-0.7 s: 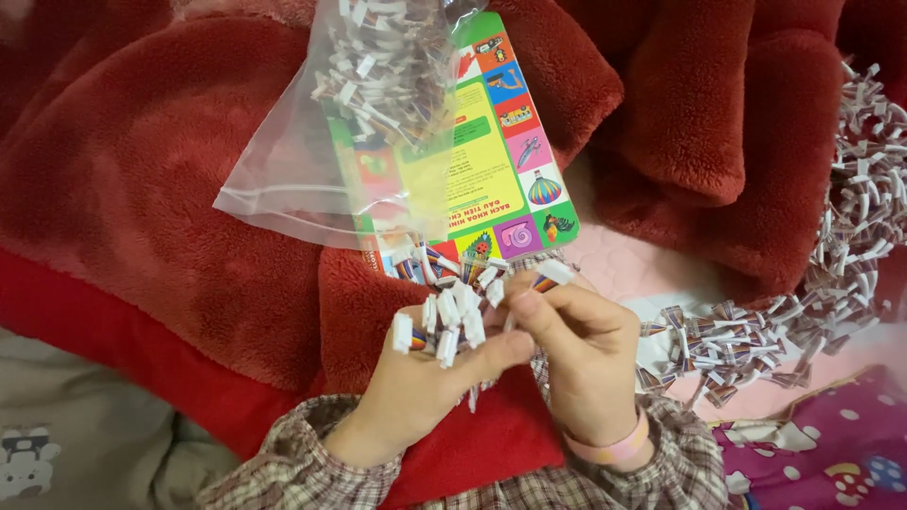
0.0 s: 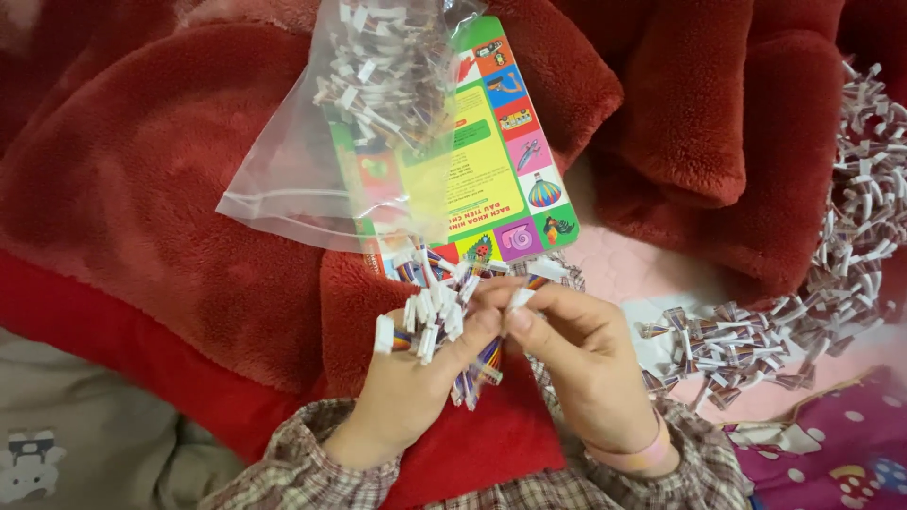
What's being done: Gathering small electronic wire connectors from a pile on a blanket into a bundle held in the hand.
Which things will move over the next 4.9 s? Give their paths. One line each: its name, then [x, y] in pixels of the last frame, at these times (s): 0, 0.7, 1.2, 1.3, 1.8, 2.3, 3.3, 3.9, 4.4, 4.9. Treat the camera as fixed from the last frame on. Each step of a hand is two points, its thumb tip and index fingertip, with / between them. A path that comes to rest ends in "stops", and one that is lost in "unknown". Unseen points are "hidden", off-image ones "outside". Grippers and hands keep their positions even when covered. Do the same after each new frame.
bundle of white wire connectors: [437, 320] [418, 298] [425, 299] [418, 292] [426, 291] [376, 310] [391, 294] [411, 298] [414, 309] [389, 298]
small multicolored wire connector: [520, 299] [488, 336] [501, 315] [494, 323] [478, 335] hidden hidden hidden hidden hidden
small multicolored wire connector: hidden hidden hidden hidden hidden [555, 303] [496, 335] [501, 362] [504, 341] [490, 328]
left hand: [481, 325]/[491, 308] [485, 298]/[487, 302] [483, 321]/[495, 302] [481, 317]/[482, 301] [481, 309]/[492, 301] [448, 329]/[430, 321] [451, 301]/[468, 273] [473, 315]/[484, 285] [477, 310]/[486, 286] [448, 293]/[456, 269]
right hand: [517, 326]/[502, 323] [487, 359]/[458, 359] [511, 337]/[481, 360] [502, 347]/[474, 339] [487, 366]/[476, 344] [572, 296]/[565, 293] [517, 359]/[511, 354] [509, 351]/[491, 366] [515, 321]/[501, 353] [502, 351]/[485, 319]

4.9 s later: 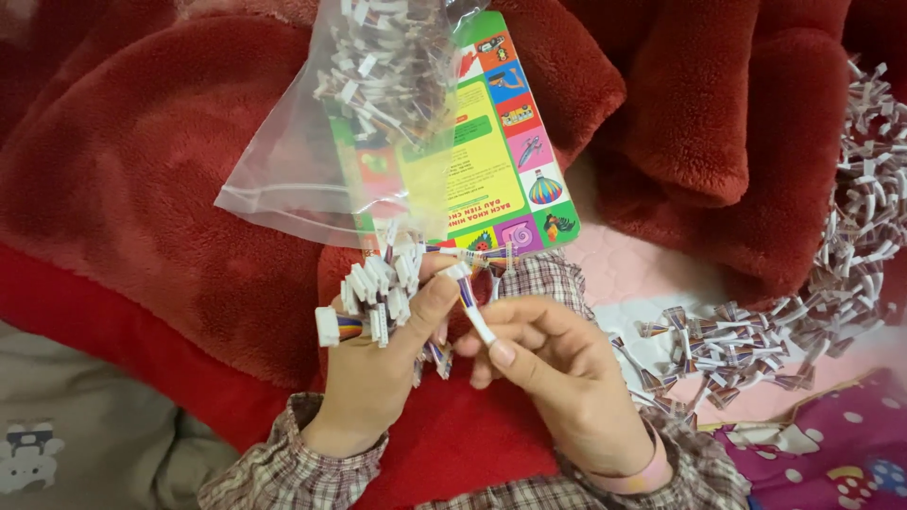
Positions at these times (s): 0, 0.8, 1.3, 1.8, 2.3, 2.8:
bundle of white wire connectors: [383, 300] [397, 307] [339, 323] [385, 322] [372, 316] [380, 299]
small multicolored wire connector: [485, 331] [499, 317] [379, 301] [429, 310] hidden hidden
small multicolored wire connector: hidden hidden hidden hidden [475, 302] [513, 275]
left hand: [443, 295]/[451, 271] [447, 317]/[458, 293] [403, 320]/[406, 298] [438, 333]/[455, 333] [427, 317]/[445, 318] [434, 294]/[452, 283]
right hand: [497, 355]/[480, 322] [505, 350]/[496, 333] [484, 290]/[481, 256] [471, 279]/[457, 240] [507, 280]/[516, 271] [548, 286]/[552, 276]

